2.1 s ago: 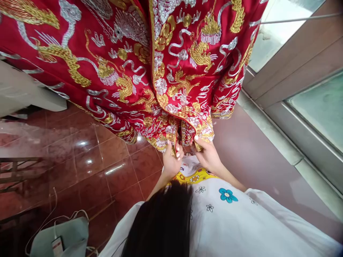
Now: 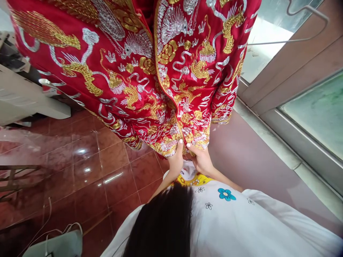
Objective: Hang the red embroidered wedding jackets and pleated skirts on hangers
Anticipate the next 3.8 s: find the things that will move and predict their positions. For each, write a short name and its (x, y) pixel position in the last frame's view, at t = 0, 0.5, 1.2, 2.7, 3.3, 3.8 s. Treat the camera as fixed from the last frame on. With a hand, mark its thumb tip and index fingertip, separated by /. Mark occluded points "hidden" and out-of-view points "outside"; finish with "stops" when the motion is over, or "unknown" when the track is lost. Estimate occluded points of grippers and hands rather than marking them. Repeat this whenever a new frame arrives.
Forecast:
left hand: (180, 140)/(173, 133) (180, 139)/(171, 132) (180, 140)/(173, 134) (181, 145)/(175, 139) (176, 146)/(168, 141) (176, 149)/(171, 145)
right hand: (187, 145)/(191, 132) (186, 144)/(190, 133) (185, 144)/(190, 133) (188, 140)/(189, 142) (174, 143)/(178, 147) (174, 128)/(178, 130)

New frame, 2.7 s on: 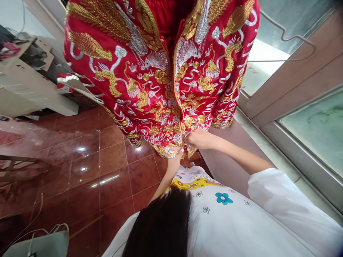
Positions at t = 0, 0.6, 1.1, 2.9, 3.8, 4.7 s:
red embroidered wedding jacket: (169, 82) (170, 83) (171, 85) (171, 88) (177, 85) (184, 140)
left hand: (182, 148)/(176, 142) (178, 148)/(170, 143) (177, 152)/(172, 148) outside/(96, 24) (103, 27)/(89, 37) (160, 119)/(156, 121)
right hand: (189, 143)/(190, 145) (176, 146)/(179, 149) (177, 131)/(181, 133) outside/(230, 3) outside/(260, 27) (205, 118)/(209, 120)

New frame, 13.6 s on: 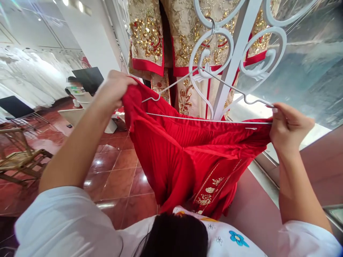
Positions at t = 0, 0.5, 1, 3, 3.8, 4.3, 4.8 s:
red pleated skirt: (193, 161) (201, 161) (200, 160) (199, 150) (196, 154) (198, 150) (193, 151)
white wire hanger: (206, 96) (209, 98) (207, 99) (204, 94) (208, 86) (208, 86) (198, 95)
left hand: (135, 83)/(138, 86) (198, 122)/(187, 117) (225, 127)/(221, 126) (152, 79)/(148, 91) (129, 125)/(126, 125) (146, 146)/(141, 142) (224, 123)/(222, 122)
right hand: (275, 112)/(266, 107) (272, 104)/(261, 105) (284, 135)/(261, 109) (213, 80)/(204, 72) (163, 114)/(175, 113) (207, 105)/(210, 95) (246, 116)/(248, 101)

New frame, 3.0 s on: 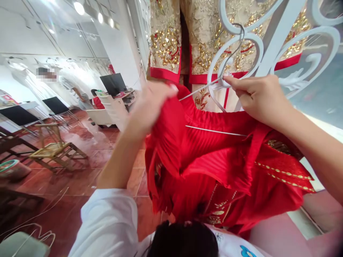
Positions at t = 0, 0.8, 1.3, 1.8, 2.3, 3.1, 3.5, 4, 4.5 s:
red pleated skirt: (214, 168) (209, 169) (212, 165) (205, 164) (204, 165) (201, 159) (226, 174) (215, 171) (215, 165)
white wire hanger: (222, 104) (228, 95) (228, 95) (216, 104) (212, 103) (212, 103) (215, 105) (222, 104) (222, 104)
left hand: (169, 89)/(163, 101) (142, 131)/(139, 130) (156, 152)/(152, 147) (244, 137)/(242, 134) (236, 134)/(238, 137) (231, 139)/(237, 141) (246, 140)/(241, 141) (180, 105)/(183, 96) (182, 81)/(180, 88)
right hand: (235, 89)/(225, 80) (176, 123)/(188, 121) (227, 117)/(230, 106) (275, 132)/(278, 113) (270, 126)/(264, 106) (269, 169)/(269, 167) outside (306, 98)/(289, 91) (273, 77)/(271, 98)

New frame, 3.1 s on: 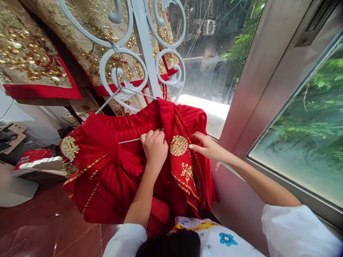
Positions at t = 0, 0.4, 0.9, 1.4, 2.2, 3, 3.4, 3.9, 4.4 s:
red pleated skirt: (145, 168) (168, 167) (156, 172) (155, 166) (149, 168) (151, 166) (151, 147) (145, 164) (152, 163)
white wire hanger: (128, 112) (132, 113) (126, 113) (126, 113) (126, 113) (132, 111) (136, 110) (129, 111) (130, 110)
left hand: (162, 136)/(167, 135) (170, 132)/(169, 134) (83, 128)/(85, 116) (75, 99)/(78, 107) (85, 114)/(84, 131) (158, 128)/(157, 122) (167, 130)/(172, 127) (163, 132)/(170, 129) (84, 120)/(91, 128)
right hand: (189, 145)/(190, 142) (213, 88)/(212, 90) (178, 94)/(173, 90) (155, 83)/(165, 97) (174, 104)/(171, 110) (181, 92)/(183, 91) unknown

